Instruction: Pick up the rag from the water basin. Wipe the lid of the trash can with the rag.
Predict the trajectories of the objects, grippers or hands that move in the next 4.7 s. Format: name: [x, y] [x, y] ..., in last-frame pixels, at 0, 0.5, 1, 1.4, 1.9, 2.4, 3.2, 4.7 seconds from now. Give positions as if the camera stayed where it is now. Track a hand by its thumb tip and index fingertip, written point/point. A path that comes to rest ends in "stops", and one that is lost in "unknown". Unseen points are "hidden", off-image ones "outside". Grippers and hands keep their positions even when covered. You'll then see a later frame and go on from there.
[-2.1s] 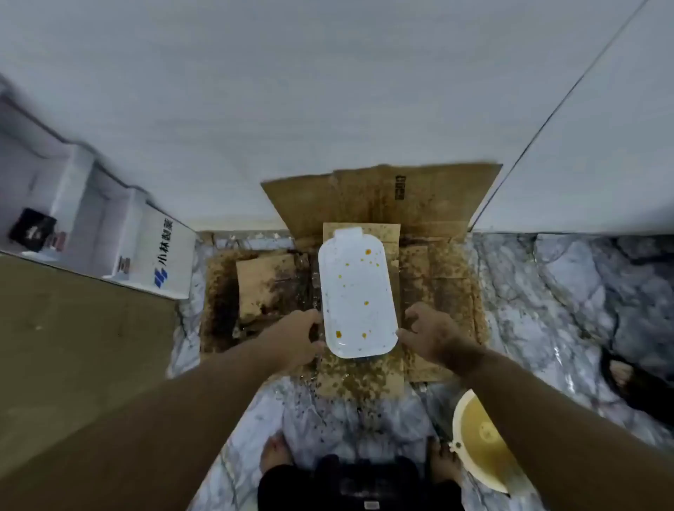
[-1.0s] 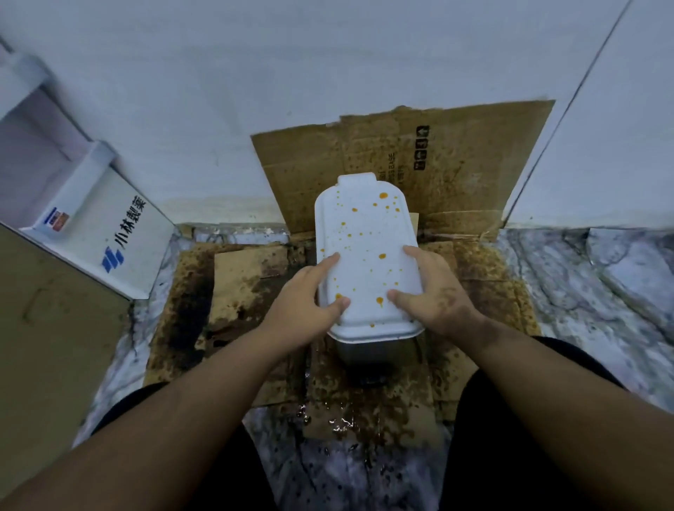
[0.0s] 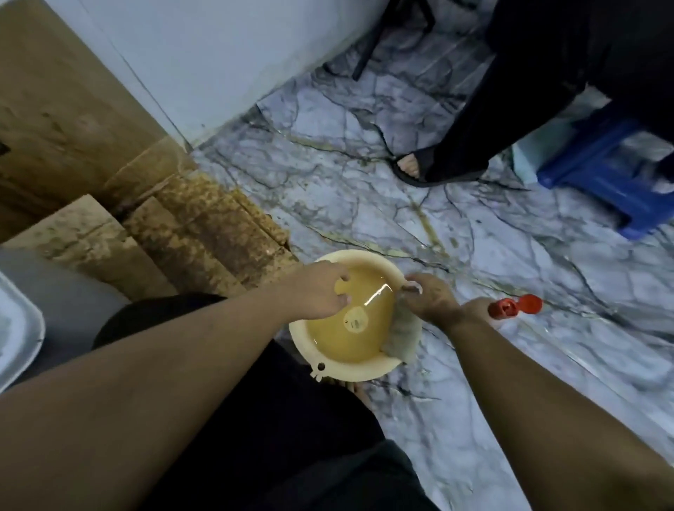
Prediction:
grey pedal trash can with white lid: [37, 311] [37, 311] [37, 311] [37, 311] [37, 311] [37, 311] [75, 297] [74, 308]
grey-beige rag: [402, 329] [405, 327] [339, 209] hidden outside outside outside outside
left hand: [351, 295]/[347, 274] [341, 309]/[341, 295] [310, 219]/[299, 159] unknown
right hand: [404, 299]/[408, 281] [413, 307]/[415, 308] [343, 191]/[344, 162] unknown

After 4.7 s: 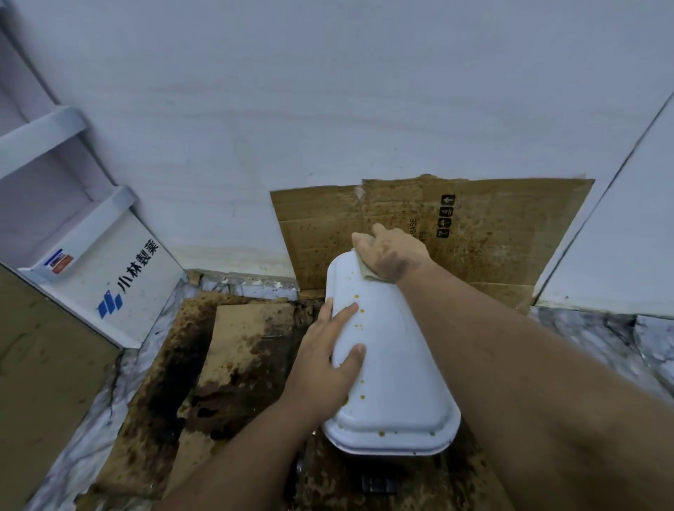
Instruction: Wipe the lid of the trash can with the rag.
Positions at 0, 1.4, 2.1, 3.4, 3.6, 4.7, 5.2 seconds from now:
grey pedal trash can with white lid: [386, 363] [380, 353] [385, 363] [379, 341] [378, 343] [384, 348] [387, 346]
grey-beige rag: [371, 268] [423, 389] [372, 268] [421, 413] [431, 406] [452, 395] [447, 350]
right hand: [358, 232]/[373, 239] [416, 380]/[425, 337] [362, 233]/[373, 239] [392, 432]/[422, 387] [429, 428]/[439, 379] [471, 395]/[468, 372] [444, 337]/[429, 312]

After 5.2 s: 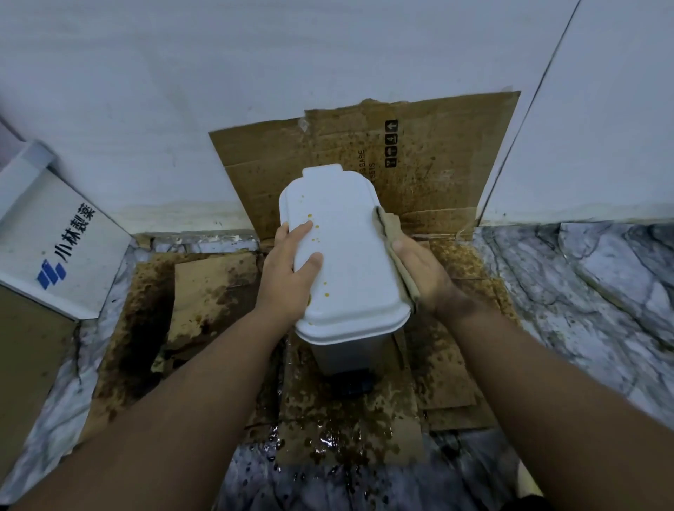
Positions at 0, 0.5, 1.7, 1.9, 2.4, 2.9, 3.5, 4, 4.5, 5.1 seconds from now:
grey pedal trash can with white lid: [345, 269] [340, 268] [332, 265] [343, 264] [334, 279] [342, 274] [335, 273] [346, 272] [339, 265] [346, 268]
grey-beige rag: [395, 253] [386, 298] [372, 271] [352, 218] [325, 179] [310, 185] [336, 190] [319, 251] [321, 210] [318, 241]
left hand: [316, 249]/[311, 220] [313, 250]/[309, 220] [315, 252]/[310, 222] [316, 252]/[310, 222] [318, 251]/[310, 221] [319, 251]/[312, 221] [351, 168]/[332, 158] [335, 247]/[315, 207] [336, 200]/[315, 172] [334, 238]/[313, 199]
right hand: [391, 240]/[377, 223] [386, 309]/[405, 271] [367, 295]/[355, 245] [340, 221]/[336, 191] [296, 171]/[318, 173] [334, 202]/[348, 179] [343, 231]/[363, 201] [358, 237]/[363, 205] stops

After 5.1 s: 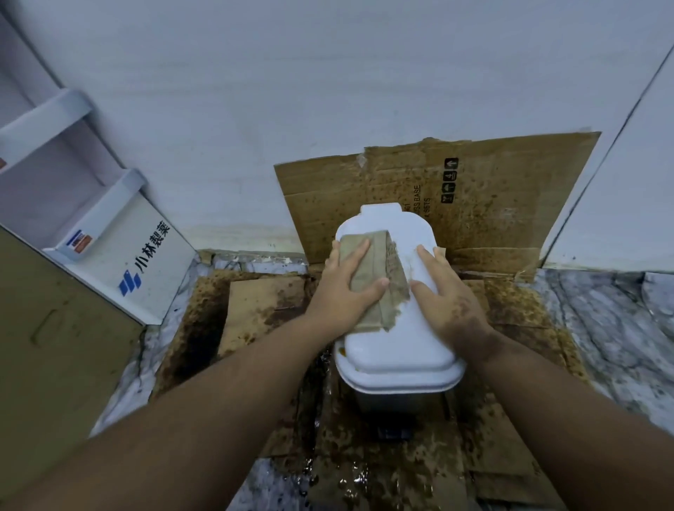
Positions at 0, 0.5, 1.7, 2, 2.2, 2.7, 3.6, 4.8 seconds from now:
grey-beige rag: [372, 281] [391, 370] [369, 311] [390, 336] [394, 340] [381, 346] [383, 344] [359, 320]
left hand: [388, 280]/[369, 238] [412, 381]/[377, 327] [385, 301]/[363, 258] [433, 360]/[380, 287] [431, 376]/[387, 294] [413, 368]/[391, 310] [422, 387]/[398, 314] [349, 366]/[380, 297]

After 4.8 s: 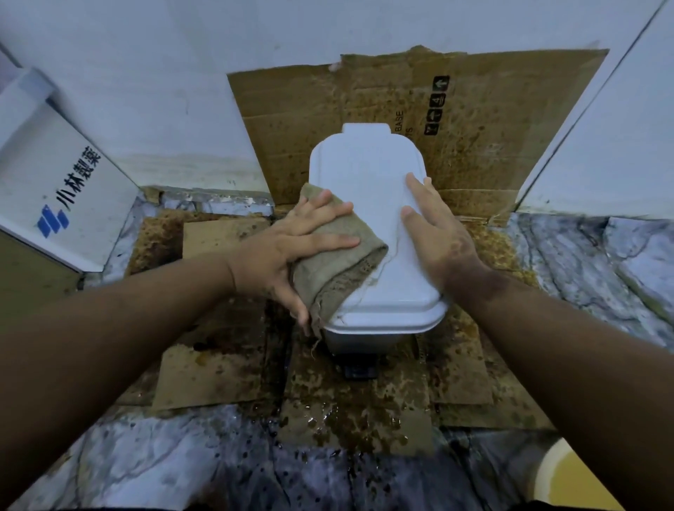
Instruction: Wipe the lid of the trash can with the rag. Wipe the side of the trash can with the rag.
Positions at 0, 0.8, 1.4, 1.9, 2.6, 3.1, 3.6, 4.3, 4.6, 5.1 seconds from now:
grey pedal trash can with white lid: [379, 237] [378, 232] [373, 246] [377, 245] [382, 236] [381, 236] [363, 238] [315, 239] [319, 242] [310, 248]
grey-beige rag: [335, 258] [351, 276] [366, 156] [363, 177] [352, 155] [374, 143] [407, 205] [306, 266] [319, 169] [320, 200]
left hand: [323, 309]/[359, 232] [383, 311]/[369, 245] [403, 158]/[379, 122] [388, 197]/[371, 152] [390, 223]/[336, 165] [390, 226]/[348, 170] [374, 223]/[332, 170] [285, 210]/[280, 173] [301, 210]/[297, 171] [294, 212]/[290, 173]
right hand: [405, 207]/[408, 174] [407, 206]/[410, 172] [413, 206]/[412, 170] [414, 210]/[411, 174] [361, 120]/[356, 107] [350, 108]/[356, 125] [406, 181]/[408, 163] [311, 252]/[313, 205] [306, 120]/[300, 133] [325, 180]/[327, 152]

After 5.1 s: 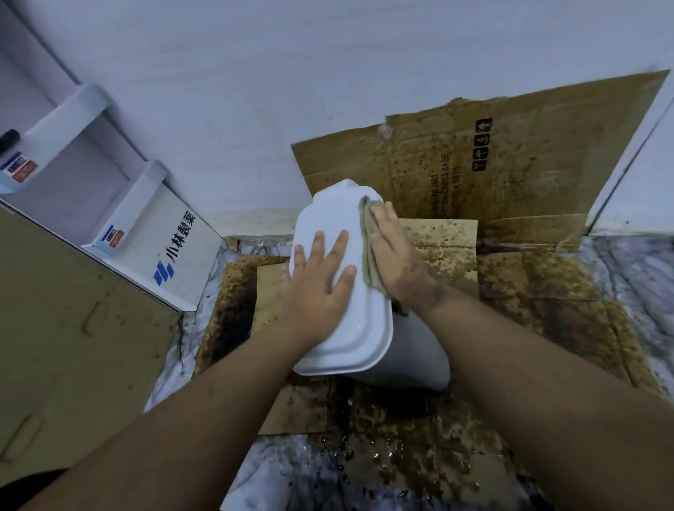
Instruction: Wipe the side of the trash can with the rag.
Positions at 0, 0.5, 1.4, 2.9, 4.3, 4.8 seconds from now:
grey pedal trash can with white lid: [366, 295] [372, 291] [351, 294] [357, 293] [356, 288] [350, 291]
grey-beige rag: [373, 251] [360, 334] [364, 314] [380, 259] [412, 298] [408, 346]
left hand: [351, 265]/[346, 231] [335, 268]/[332, 233] [296, 269]/[292, 249] [320, 270]/[302, 233] [332, 263]/[311, 228] [316, 264]/[300, 233]
right hand: [377, 234]/[377, 208] [354, 312]/[354, 274] [339, 308]/[341, 271] [373, 243]/[376, 231] [410, 291]/[417, 280] [409, 346]/[409, 320]

